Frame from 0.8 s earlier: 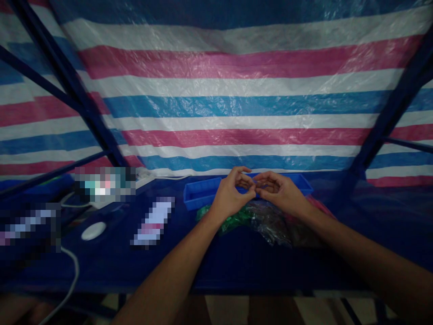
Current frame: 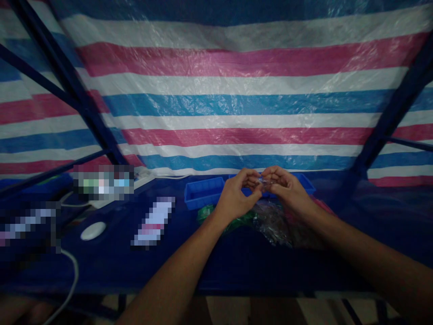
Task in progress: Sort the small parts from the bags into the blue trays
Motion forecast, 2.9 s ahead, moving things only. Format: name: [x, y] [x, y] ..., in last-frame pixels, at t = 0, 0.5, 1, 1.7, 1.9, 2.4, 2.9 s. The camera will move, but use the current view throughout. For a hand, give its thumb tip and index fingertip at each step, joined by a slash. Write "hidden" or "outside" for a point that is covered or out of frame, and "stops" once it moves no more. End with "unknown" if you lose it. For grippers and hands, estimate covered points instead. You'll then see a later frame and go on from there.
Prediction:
small clear plastic bag: [261, 181] [257, 180] [256, 169] [244, 173] [246, 176] [257, 180] [260, 179]
small green part: hidden hidden hidden [243, 207] [247, 189] [257, 176] [259, 178]
left hand: [262, 188]/[263, 178] [254, 183]/[258, 180] [245, 178]/[254, 171] [237, 175]/[248, 171] [244, 173]/[250, 171] [258, 183]/[256, 170] [255, 180]/[257, 175]
right hand: [265, 186]/[264, 177] [263, 184]/[262, 183] [265, 179]/[260, 167] [249, 218]/[238, 213] [254, 194]/[248, 189] [261, 182]/[261, 172] [266, 173]/[263, 186]

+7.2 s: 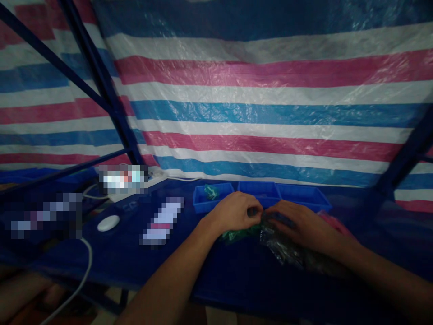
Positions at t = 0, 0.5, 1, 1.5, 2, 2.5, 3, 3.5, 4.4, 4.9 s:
small clear plastic bag: [264, 218] [270, 210] [266, 202] [271, 207] [270, 200] [261, 194] [267, 198] [264, 194] [244, 183] hidden
left hand: [257, 217]/[262, 217] [268, 209]/[272, 206] [263, 203]/[266, 200] [267, 213]/[271, 210] [269, 206]/[272, 201] [267, 195]/[267, 190] [262, 200]/[268, 198] [258, 196]/[268, 194] [247, 183]/[251, 180] [252, 201]/[253, 201]
right hand: [273, 222]/[266, 218] [274, 209]/[272, 204] [271, 202]/[267, 196] [274, 209]/[271, 204] [276, 204]/[274, 200] [272, 205]/[274, 195] [275, 206]/[271, 202] [276, 203]/[266, 200] [271, 209]/[265, 200] [262, 222]/[258, 219]

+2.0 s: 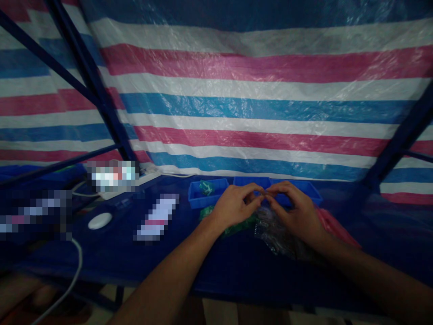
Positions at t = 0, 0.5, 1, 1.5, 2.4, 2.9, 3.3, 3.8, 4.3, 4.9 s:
small clear plastic bag: [265, 195] [256, 189] [261, 193] [259, 189] [239, 178] hidden hidden hidden hidden hidden
small clear plastic bag: hidden hidden hidden hidden hidden hidden [256, 208] [269, 196] [265, 192] [267, 202]
left hand: [263, 200]/[266, 196] [261, 190]/[262, 185] [257, 195]/[263, 193] [252, 191]/[262, 189] [242, 178]/[246, 175] [247, 196]/[248, 196] [242, 199]/[245, 196] [268, 205]/[270, 202] [264, 197]/[266, 198] [265, 210]/[268, 205]
right hand: [270, 198]/[269, 195] [267, 200]/[268, 190] [269, 200]/[265, 197] [270, 198]/[260, 195] [265, 203]/[260, 195] [257, 217]/[252, 214] [259, 209]/[259, 209] [272, 190]/[274, 187] [268, 196]/[270, 187] [268, 205]/[267, 195]

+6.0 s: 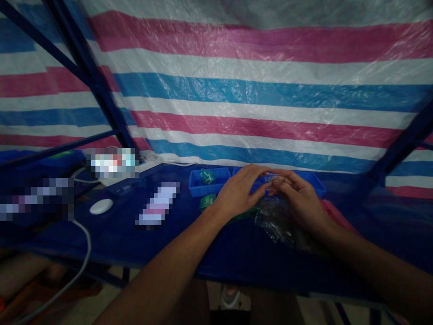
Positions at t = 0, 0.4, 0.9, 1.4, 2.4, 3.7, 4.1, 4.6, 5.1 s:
small clear plastic bag: [269, 181] [269, 181] [268, 178] [268, 179] [267, 179] [261, 165] hidden hidden hidden
small clear plastic bag: hidden hidden hidden hidden hidden hidden hidden [263, 196] [265, 185]
left hand: [270, 189]/[275, 174] [265, 188]/[272, 184] [265, 182]/[269, 172] [266, 185]/[268, 172] [266, 182]/[265, 169] [251, 171]/[253, 166] [251, 179]/[252, 177] [263, 192]/[265, 186] [262, 189]/[268, 176]
right hand: [275, 181]/[272, 172] [274, 180]/[270, 174] [270, 186]/[267, 181] [269, 186]/[270, 176] [271, 182]/[269, 180] [272, 172]/[269, 170] [260, 208]/[255, 202] [267, 199]/[259, 198] [270, 192]/[271, 176]

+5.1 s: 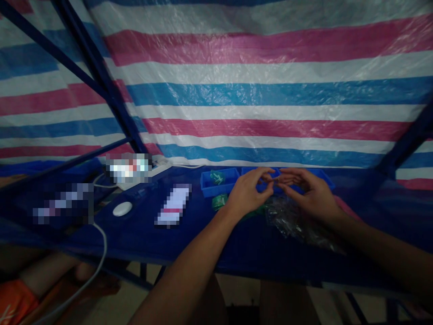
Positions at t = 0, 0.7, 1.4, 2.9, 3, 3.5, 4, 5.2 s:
small clear plastic bag: [275, 181] [276, 182] [279, 176] [273, 171] [273, 172] [270, 176] [275, 181] [270, 180]
left hand: [273, 186]/[278, 173] [273, 190]/[280, 175] [270, 182]/[278, 178] [272, 174]/[275, 169] [270, 173]/[275, 168] [267, 175]/[268, 169] [273, 186]/[277, 165] [270, 176]/[272, 173]
right hand: [281, 188]/[280, 173] [280, 187]/[279, 176] [287, 182]/[280, 181] [287, 182]/[276, 175] [286, 183]/[276, 176] [284, 186]/[277, 183] [281, 186]/[276, 180] [277, 191]/[271, 188]

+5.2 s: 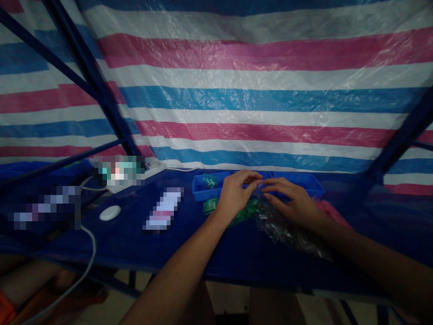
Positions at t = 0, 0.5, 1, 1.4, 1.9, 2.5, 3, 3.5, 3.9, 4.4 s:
small clear plastic bag: [260, 185] [272, 171] hidden hidden hidden hidden hidden hidden hidden hidden
small clear plastic bag: hidden hidden hidden hidden hidden [268, 209] [266, 184] stops
left hand: [261, 182]/[263, 179] [254, 176]/[257, 171] [271, 212]/[267, 202] [262, 209]/[267, 208] [275, 223]/[279, 216] [269, 213]/[277, 210] [265, 189]/[266, 183] [266, 189]/[267, 177] [267, 189]/[271, 179] [269, 189]/[268, 177]
right hand: [267, 197]/[261, 193] [273, 187]/[271, 168] [269, 194]/[264, 190] [269, 194]/[264, 190] [278, 189]/[266, 187] [277, 189]/[265, 188] [273, 190]/[265, 183] [270, 190]/[270, 180] [269, 193]/[269, 181] [268, 194]/[268, 184]

